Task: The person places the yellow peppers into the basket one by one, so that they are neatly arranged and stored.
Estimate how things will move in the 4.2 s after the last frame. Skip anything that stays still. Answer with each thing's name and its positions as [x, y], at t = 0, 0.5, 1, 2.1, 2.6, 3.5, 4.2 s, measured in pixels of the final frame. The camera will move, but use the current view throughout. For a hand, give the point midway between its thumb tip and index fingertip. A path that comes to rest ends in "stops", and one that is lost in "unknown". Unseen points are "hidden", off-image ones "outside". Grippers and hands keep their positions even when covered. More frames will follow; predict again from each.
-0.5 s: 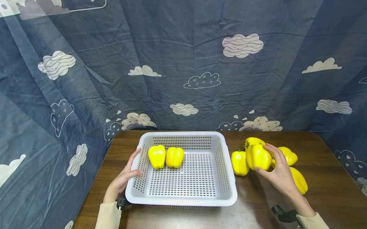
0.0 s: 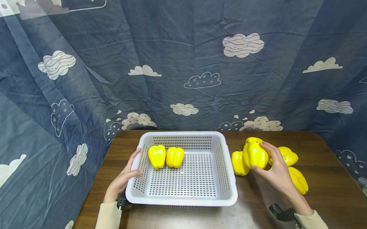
yellow bell pepper: [256, 155] [251, 152] [243, 151] [230, 153] [219, 150] [203, 147] [195, 146]
right hand: [260, 154] [256, 151] [248, 150] [235, 151] [225, 150] [209, 145] [200, 145]

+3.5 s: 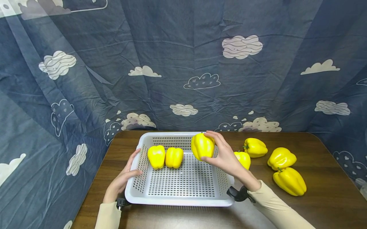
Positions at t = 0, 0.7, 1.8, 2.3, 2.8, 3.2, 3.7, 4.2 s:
yellow bell pepper: [202, 147] [194, 147] [192, 152] [192, 154] [191, 157] stops
right hand: [208, 146] [199, 145] [196, 150] [196, 152] [194, 154] [195, 154] [198, 151] [202, 148]

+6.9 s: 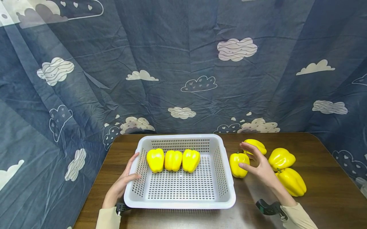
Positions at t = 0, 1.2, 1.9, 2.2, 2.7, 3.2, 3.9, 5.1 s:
yellow bell pepper: [239, 165] [239, 165] [239, 165] [239, 164] [242, 161] [246, 158] [243, 152] [213, 158]
right hand: [245, 152] [247, 160] [245, 162] [246, 163] [251, 160] [255, 156] [252, 150] [222, 156]

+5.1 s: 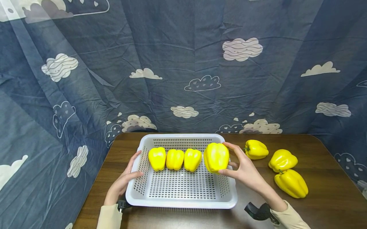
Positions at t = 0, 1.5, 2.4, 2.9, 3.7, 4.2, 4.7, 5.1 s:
yellow bell pepper: [217, 158] [177, 164] [162, 175] [155, 179] [148, 184] [151, 186] stops
right hand: [225, 156] [184, 163] [170, 171] [164, 176] [157, 181] [159, 182] [162, 179] [170, 173]

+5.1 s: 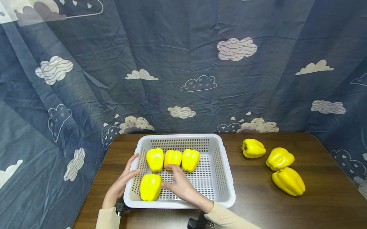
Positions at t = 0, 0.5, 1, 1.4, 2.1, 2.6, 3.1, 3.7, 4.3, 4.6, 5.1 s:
large yellow bell pepper: [288, 181] [288, 181] [288, 181] [288, 181] [288, 181] [288, 181] [288, 181] [288, 181] [286, 182] [281, 183] [270, 180]
right hand: [168, 174] [181, 169] [197, 166] [212, 163] [240, 162] [263, 164] [280, 166] [292, 170] [293, 173] [289, 175] [278, 178]

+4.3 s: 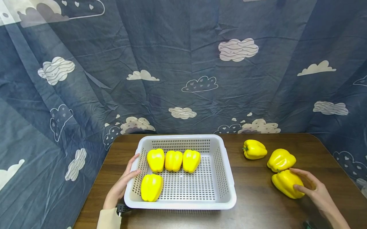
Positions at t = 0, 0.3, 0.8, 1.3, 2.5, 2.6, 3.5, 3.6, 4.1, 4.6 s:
large yellow bell pepper: [288, 184] [282, 185] [271, 181] [270, 180] [259, 169] [257, 167] [237, 165] [234, 165] [218, 168] [204, 174]
right hand: [295, 175] [290, 177] [280, 179] [277, 178] [269, 167] [267, 166] [247, 163] [245, 163] [228, 167] [213, 172]

